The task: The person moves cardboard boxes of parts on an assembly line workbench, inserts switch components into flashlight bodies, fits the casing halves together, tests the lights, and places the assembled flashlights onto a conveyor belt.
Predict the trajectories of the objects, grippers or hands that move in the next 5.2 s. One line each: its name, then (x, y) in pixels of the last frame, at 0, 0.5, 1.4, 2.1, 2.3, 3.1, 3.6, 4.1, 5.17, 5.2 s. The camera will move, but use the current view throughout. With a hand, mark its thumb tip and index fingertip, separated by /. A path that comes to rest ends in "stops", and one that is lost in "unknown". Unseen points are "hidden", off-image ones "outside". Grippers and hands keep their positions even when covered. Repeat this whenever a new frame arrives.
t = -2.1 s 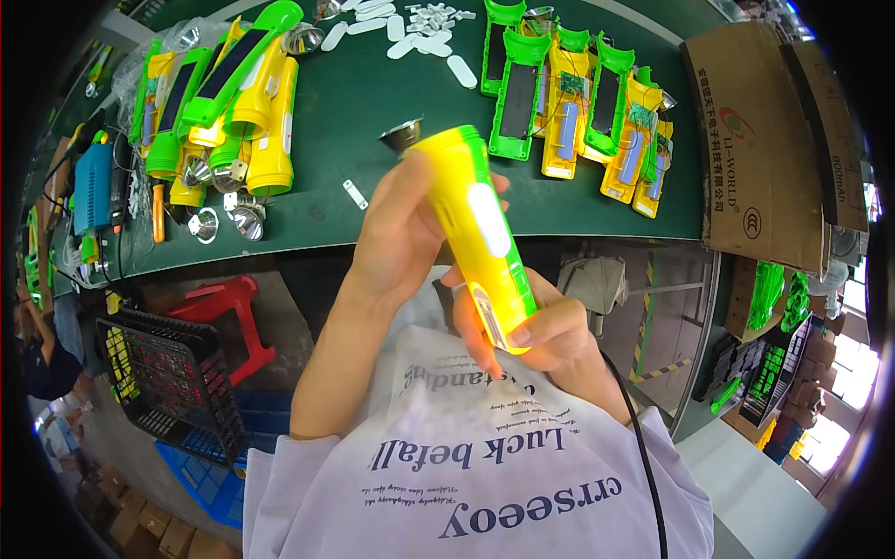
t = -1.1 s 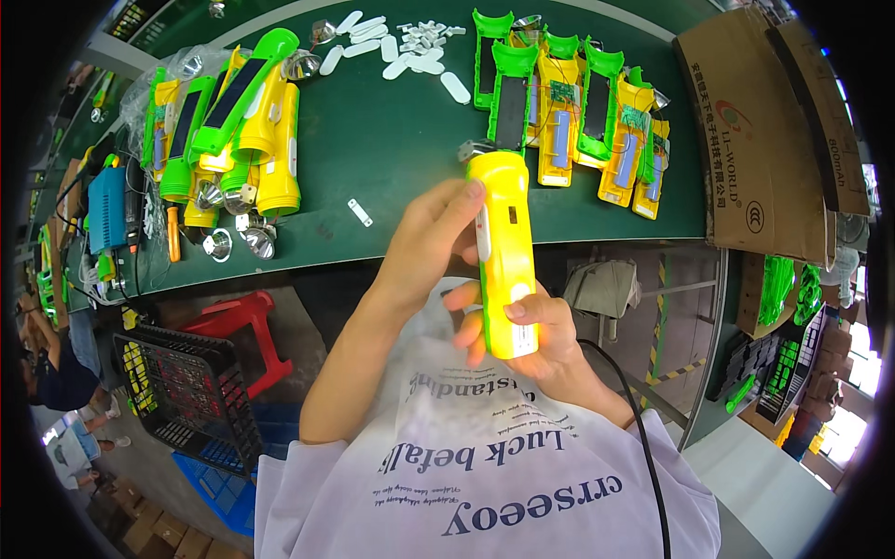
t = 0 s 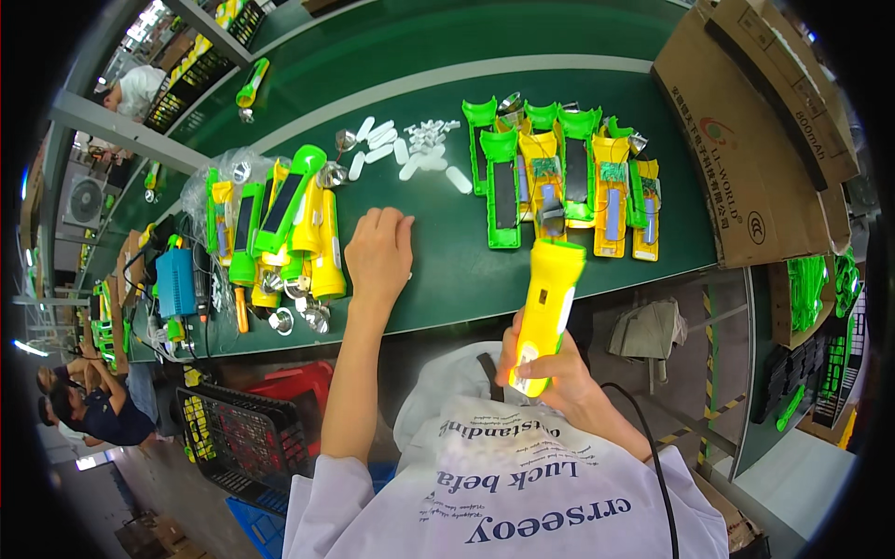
yellow and green flashlight: (545, 314) (566, 319) (542, 328) (538, 330) (538, 331) (537, 329) (535, 331) (536, 332) (514, 343) (513, 343)
small white switch button: hidden (417, 148) (530, 321) (531, 322) (529, 323) (531, 315) (528, 324) (524, 333) (506, 344) (505, 344)
left hand: (407, 218)/(401, 222) (426, 151)/(420, 146) (522, 326)/(525, 314) (525, 327)/(524, 310) (524, 323)/(512, 292) (520, 326)/(514, 306) (519, 329)/(520, 316) (513, 337)/(510, 328) (508, 342)/(525, 319) (506, 340)/(524, 318)
right hand: (524, 373)/(513, 332) (554, 380)/(537, 331) (539, 397)/(516, 356) (529, 402)/(512, 357) (529, 405)/(511, 353) (524, 401)/(504, 354) (518, 403)/(503, 359) (520, 405)/(501, 354) (520, 422)/(489, 378) (519, 421)/(488, 377)

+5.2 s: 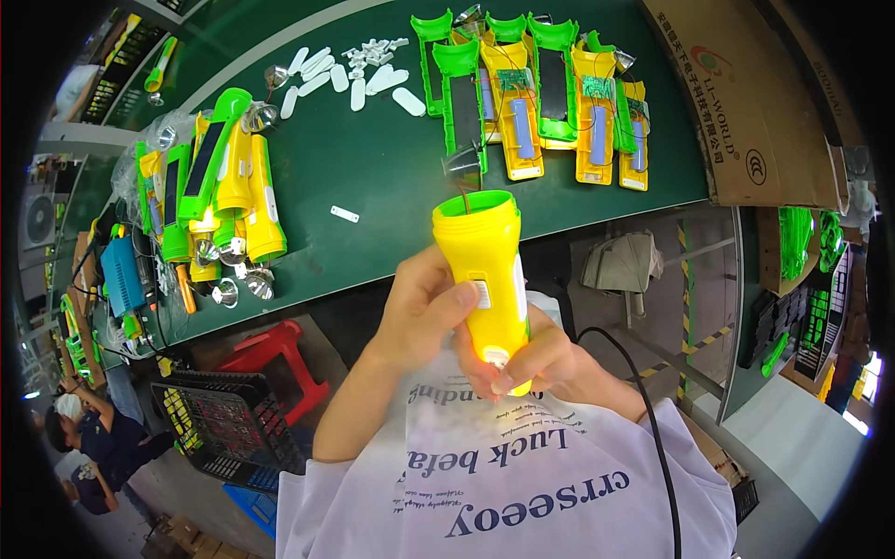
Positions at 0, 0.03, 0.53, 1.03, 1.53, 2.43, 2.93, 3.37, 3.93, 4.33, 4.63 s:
yellow and green flashlight: (489, 291) (489, 291) (480, 294) (482, 295) (475, 296) (468, 295) (472, 280) (400, 55) (240, 14) (230, 9) (233, 8)
small white switch button: (480, 293) (479, 294) (465, 291) (465, 281) (459, 279) (453, 280) hidden hidden hidden hidden hidden
left hand: (483, 291)/(501, 259) (480, 289)/(500, 258) (463, 290)/(491, 263) (462, 281)/(491, 261) (457, 278)/(486, 258) (452, 283)/(478, 259) (455, 376)/(429, 266) (362, 100)/(327, 55) (243, 15)/(224, 29) outside outside
right hand: (506, 389)/(463, 335) (504, 387)/(462, 334) (487, 382)/(440, 296) (488, 380)/(445, 290) (487, 376)/(447, 316) (484, 379)/(448, 328) (512, 283)/(507, 267) (575, 185)/(591, 154) (506, 254)/(510, 244) (494, 251)/(503, 245) (512, 226)/(511, 221)

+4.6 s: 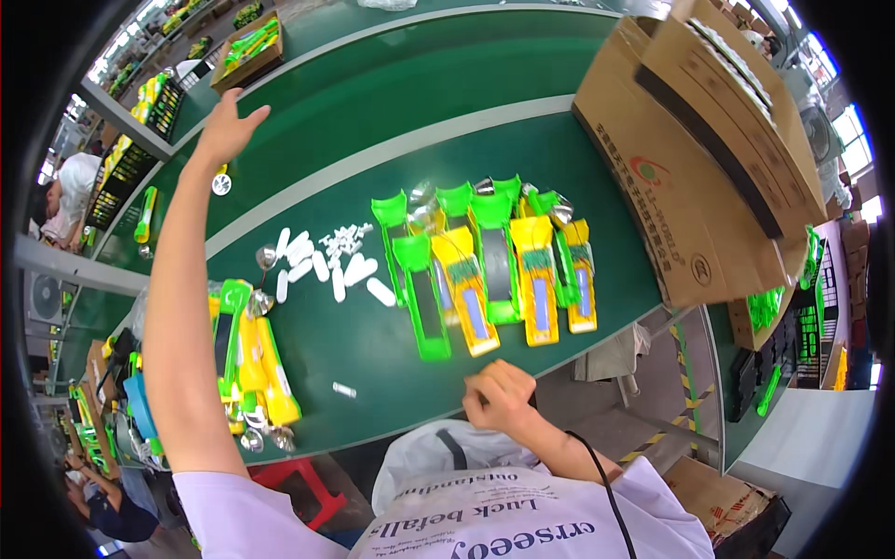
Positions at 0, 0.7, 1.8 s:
left hand: (264, 113)/(238, 91) (289, 384)/(281, 381) (192, 350)/(153, 337)

